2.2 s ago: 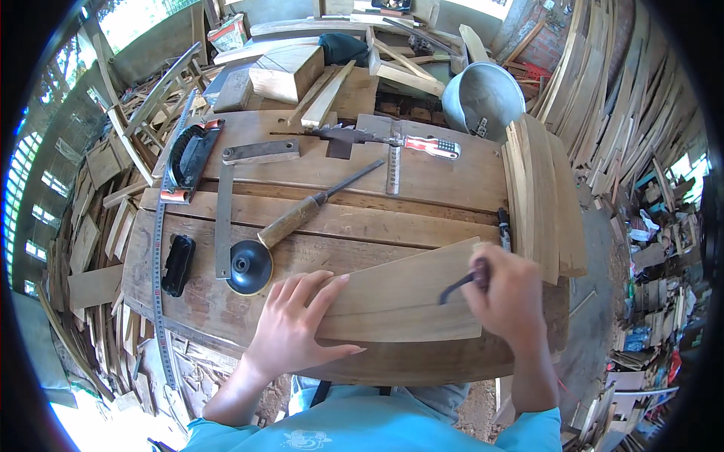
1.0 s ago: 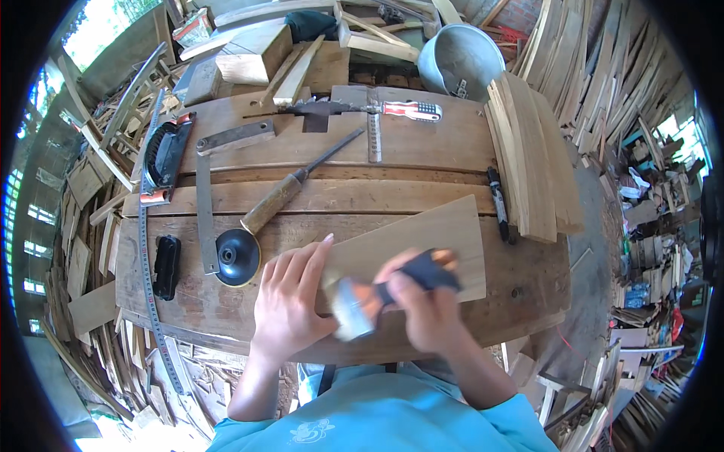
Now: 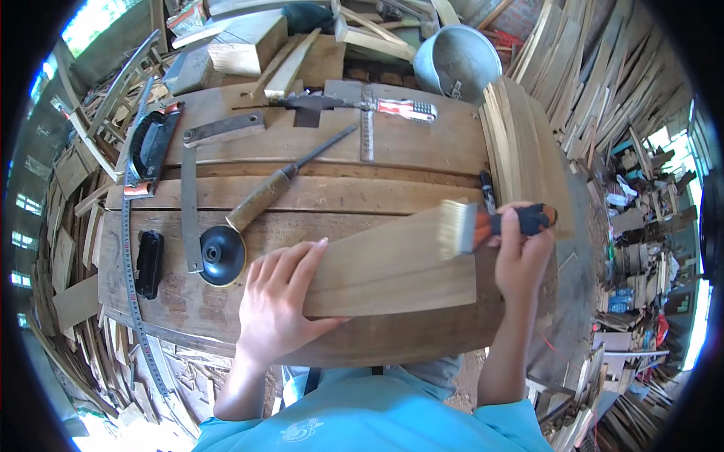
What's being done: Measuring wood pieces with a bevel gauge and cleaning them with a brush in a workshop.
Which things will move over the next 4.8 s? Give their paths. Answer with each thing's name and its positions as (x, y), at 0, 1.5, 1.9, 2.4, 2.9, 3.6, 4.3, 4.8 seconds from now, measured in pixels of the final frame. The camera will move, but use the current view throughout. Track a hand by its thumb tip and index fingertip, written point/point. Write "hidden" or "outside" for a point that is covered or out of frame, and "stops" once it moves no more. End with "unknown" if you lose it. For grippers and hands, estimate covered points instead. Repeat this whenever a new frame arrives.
paintbrush with black-wrapped orange handle: (493, 225) (369, 285) (377, 255) (287, 292) (399, 231) (468, 248) (458, 237) (356, 281)
tapered wooden board with slotted end: (387, 269) (387, 264) (382, 267) (384, 265) (363, 270) (365, 268) stops
left hand: (333, 314)/(322, 240) (339, 311)/(318, 233) (333, 313)/(311, 233) (271, 312)/(249, 261) (285, 316)/(253, 255) (283, 312)/(247, 250) (284, 317)/(250, 257) (286, 315)/(255, 257)
right hand: (503, 209)/(496, 214) (364, 289)/(369, 275) (351, 269)/(370, 256) (285, 292)/(289, 282) (382, 243)/(404, 223) (469, 241)/(470, 241) (461, 233)/(461, 226) (344, 305)/(342, 285)

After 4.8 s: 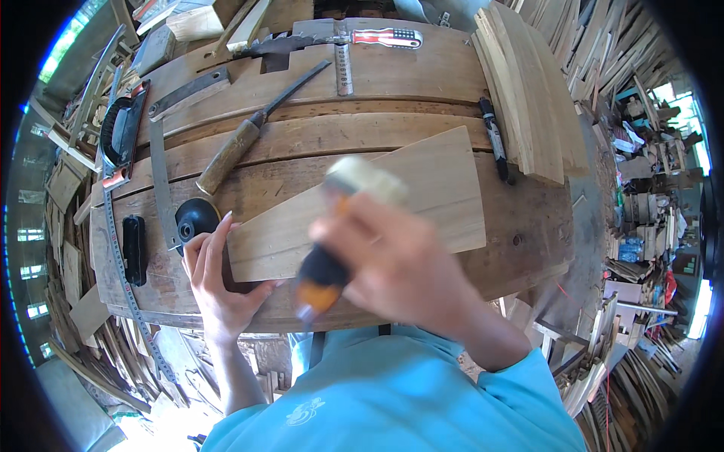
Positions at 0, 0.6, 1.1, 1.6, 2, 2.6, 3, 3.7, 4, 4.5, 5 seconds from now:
paintbrush with black-wrapped orange handle: (339, 232) (474, 164) (497, 270) (487, 148) (441, 281) (387, 234) (308, 266) (236, 256) (240, 285) (265, 284) (291, 242)
tapered wooden board with slotted end: (362, 212) (356, 218) (356, 219) (360, 219) (356, 219) (346, 226) (340, 212) (352, 204) (343, 208) (336, 218) (338, 224)
right hand: (329, 261)/(322, 238) (474, 188)/(468, 152) (512, 302)/(498, 274) (496, 163)/(485, 133) (455, 311)/(427, 271) (405, 259)/(374, 225) (320, 290)/(296, 257) (254, 280)/(215, 252) (268, 320)/(224, 298) (288, 312)/(266, 283) (312, 257)/(297, 227)

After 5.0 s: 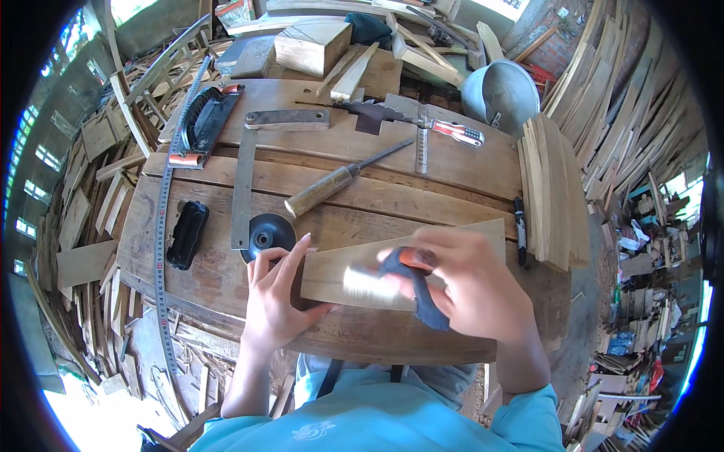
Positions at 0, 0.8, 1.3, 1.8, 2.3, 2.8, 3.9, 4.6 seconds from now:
paintbrush with black-wrapped orange handle: (387, 273) (403, 300) (431, 325) (457, 253) (470, 244) (460, 315) (404, 329) (298, 287)
tapered wooden board with slotted end: (403, 272) (401, 269) (408, 272) (408, 272) (408, 272) (411, 271) (424, 266) (412, 270)
left hand: (328, 308)/(309, 239) (328, 310)/(308, 239) (328, 309)/(310, 241) (329, 310)/(311, 242) (326, 310)/(309, 244) (327, 309)/(310, 243) (407, 351)/(404, 321) (311, 287)/(304, 282)
right hand: (401, 287)/(394, 263) (412, 328)/(400, 303) (443, 329)/(425, 306) (470, 278)/(460, 252) (484, 251)/(478, 230) (468, 325)/(457, 305) (423, 339)/(410, 315) (439, 311)/(428, 246)

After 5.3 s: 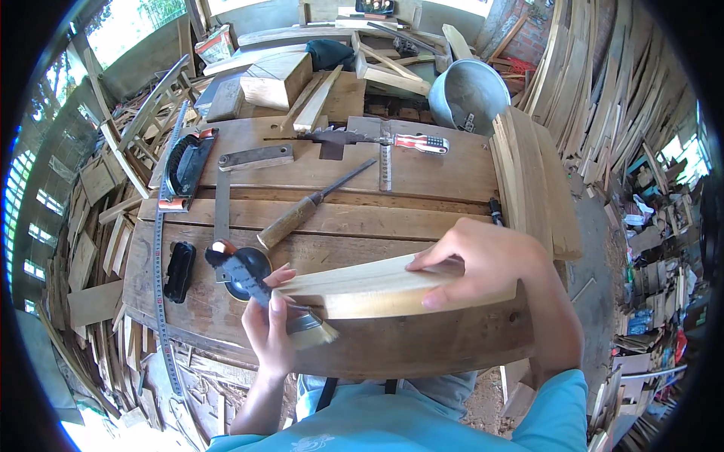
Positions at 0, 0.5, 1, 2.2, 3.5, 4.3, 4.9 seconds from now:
paintbrush with black-wrapped orange handle: (275, 302) (250, 286) (219, 296) (211, 302) (235, 294) (250, 293) (264, 288)
tapered wooden board with slotted end: (396, 287) (379, 265) (389, 263) stops
left hand: (275, 296)/(286, 281) (255, 283)/(259, 281) (231, 286)/(215, 282) (223, 310)/(218, 288) (244, 310)/(249, 286) (262, 302)/(265, 280) (289, 299)/(289, 277)
right hand: (431, 303)/(419, 265) (423, 243)/(433, 218) (498, 236)/(461, 219) (495, 228)/(474, 216) stops

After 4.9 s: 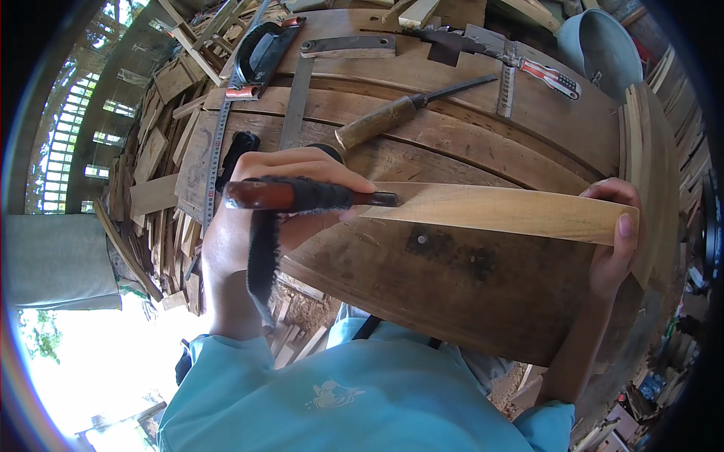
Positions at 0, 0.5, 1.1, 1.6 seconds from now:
paintbrush with black-wrapped orange handle: (326, 197) (337, 183) (297, 191) (277, 203)
left hand: (355, 218)/(364, 189) (344, 206)/(351, 166) (302, 211)/(307, 174) (280, 219)/(295, 194)

